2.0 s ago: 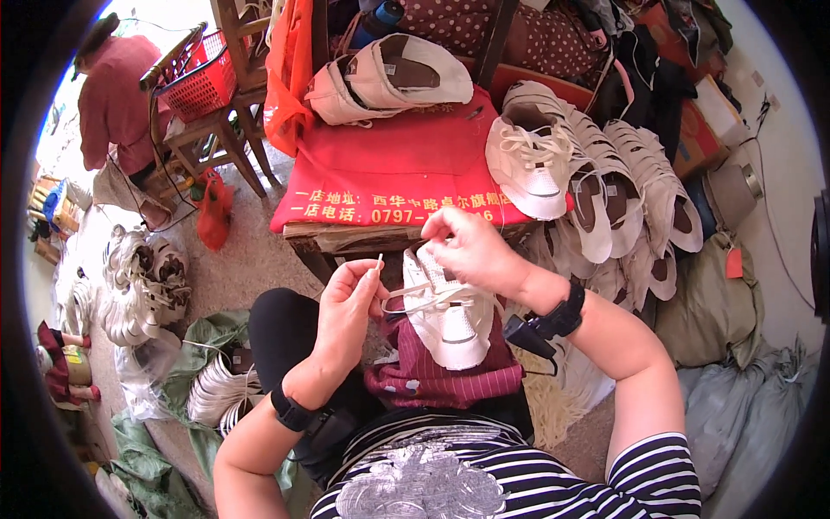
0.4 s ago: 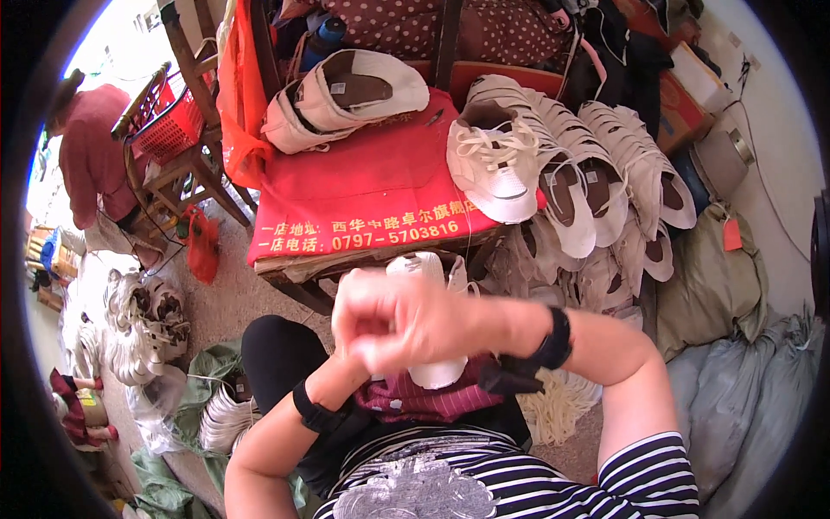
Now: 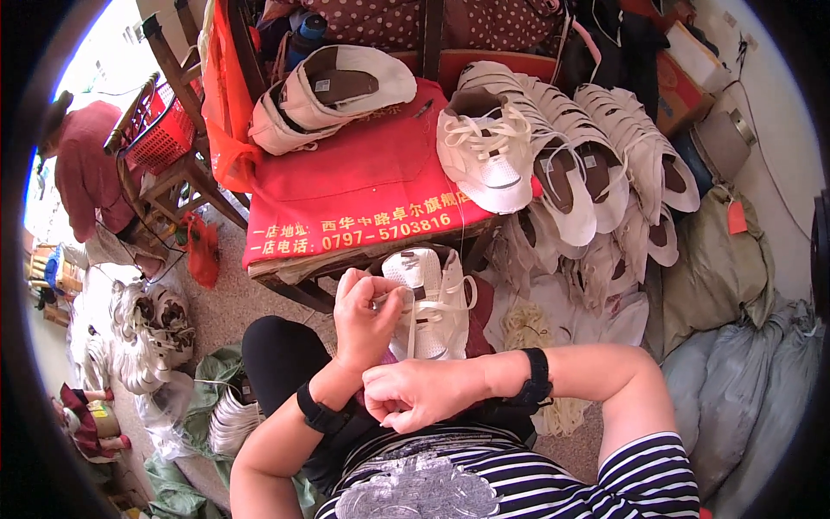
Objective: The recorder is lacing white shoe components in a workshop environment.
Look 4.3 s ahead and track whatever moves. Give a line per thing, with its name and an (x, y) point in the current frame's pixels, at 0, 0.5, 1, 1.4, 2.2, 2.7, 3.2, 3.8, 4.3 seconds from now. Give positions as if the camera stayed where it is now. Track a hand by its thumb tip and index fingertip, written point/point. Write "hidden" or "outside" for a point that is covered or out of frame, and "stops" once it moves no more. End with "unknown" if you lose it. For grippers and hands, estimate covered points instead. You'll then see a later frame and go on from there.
white sneaker upper: (429, 309) (425, 325) stops
white flat shoelace: (429, 306) (419, 310) (420, 306) (418, 307) (413, 307) (419, 300) (428, 293) (421, 302) (414, 299)
left hand: (399, 294)/(392, 291) (395, 293)/(390, 285) (396, 294)/(386, 290) (393, 295)/(382, 293) (380, 349)/(380, 338) (376, 315)/(368, 310) (387, 295)/(383, 299) (389, 294)/(382, 287) (378, 291)/(367, 282)
right hand: (392, 425)/(392, 418) (438, 281)/(442, 271) (442, 276)/(449, 268) (444, 282)/(446, 272) (438, 283)/(439, 271) (466, 271)/(468, 266) (555, 248)/(560, 243) (445, 306)/(451, 293) (436, 282)/(440, 269)

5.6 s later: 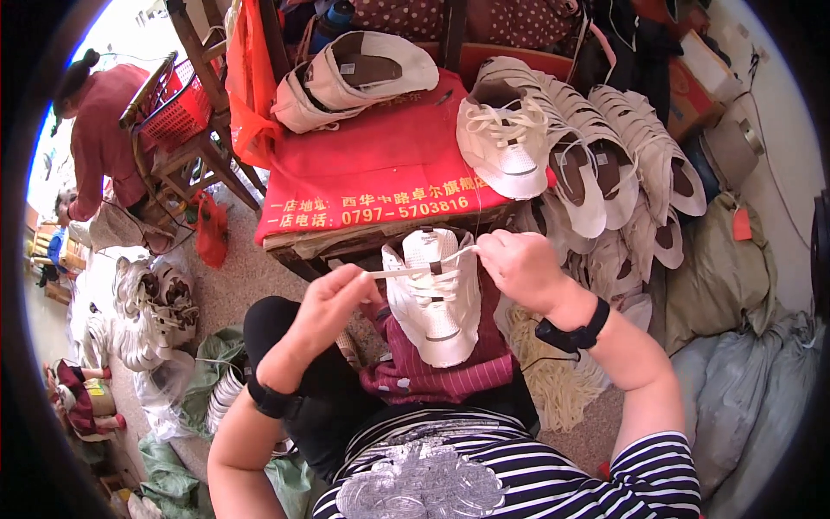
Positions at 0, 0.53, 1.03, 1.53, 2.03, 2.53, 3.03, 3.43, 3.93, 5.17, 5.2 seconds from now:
white flat shoelace: (429, 275) (432, 274) (432, 275) (431, 279) (431, 281) (434, 283) (434, 284) (426, 281) (407, 226) (432, 275) (431, 275)
left hand: (369, 277)/(374, 298) (314, 266)/(333, 268) (178, 272)/(184, 261) (358, 267)/(365, 260) (391, 282)/(395, 290) (396, 274)/(391, 269) (402, 275)/(394, 274) (406, 234)/(412, 241) (427, 247)/(440, 249) (385, 273)/(384, 280) (386, 272)/(383, 279)
right hand: (482, 255)/(488, 253) (514, 245)/(512, 243) (609, 231)/(604, 222) (479, 252)/(477, 250) (465, 265)/(468, 254) (470, 263)/(464, 248) (451, 263)/(459, 263) (430, 249)/(429, 261) (415, 226)/(411, 225) (467, 251)/(466, 240) (466, 250)/(466, 239)

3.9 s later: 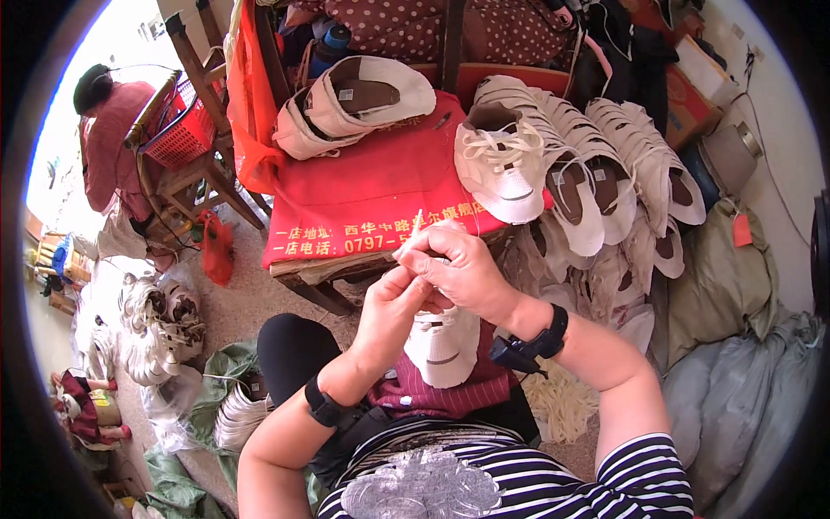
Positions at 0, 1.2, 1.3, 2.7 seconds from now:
white flat shoelace: (407, 253) (433, 298) stops
left hand: (427, 273)/(440, 274) (388, 296)/(387, 302) (388, 295)/(385, 301) (428, 271)/(428, 267)
right hand: (415, 254)/(411, 253) (466, 274)/(465, 264) (465, 273)/(465, 263) (432, 263)/(435, 263)

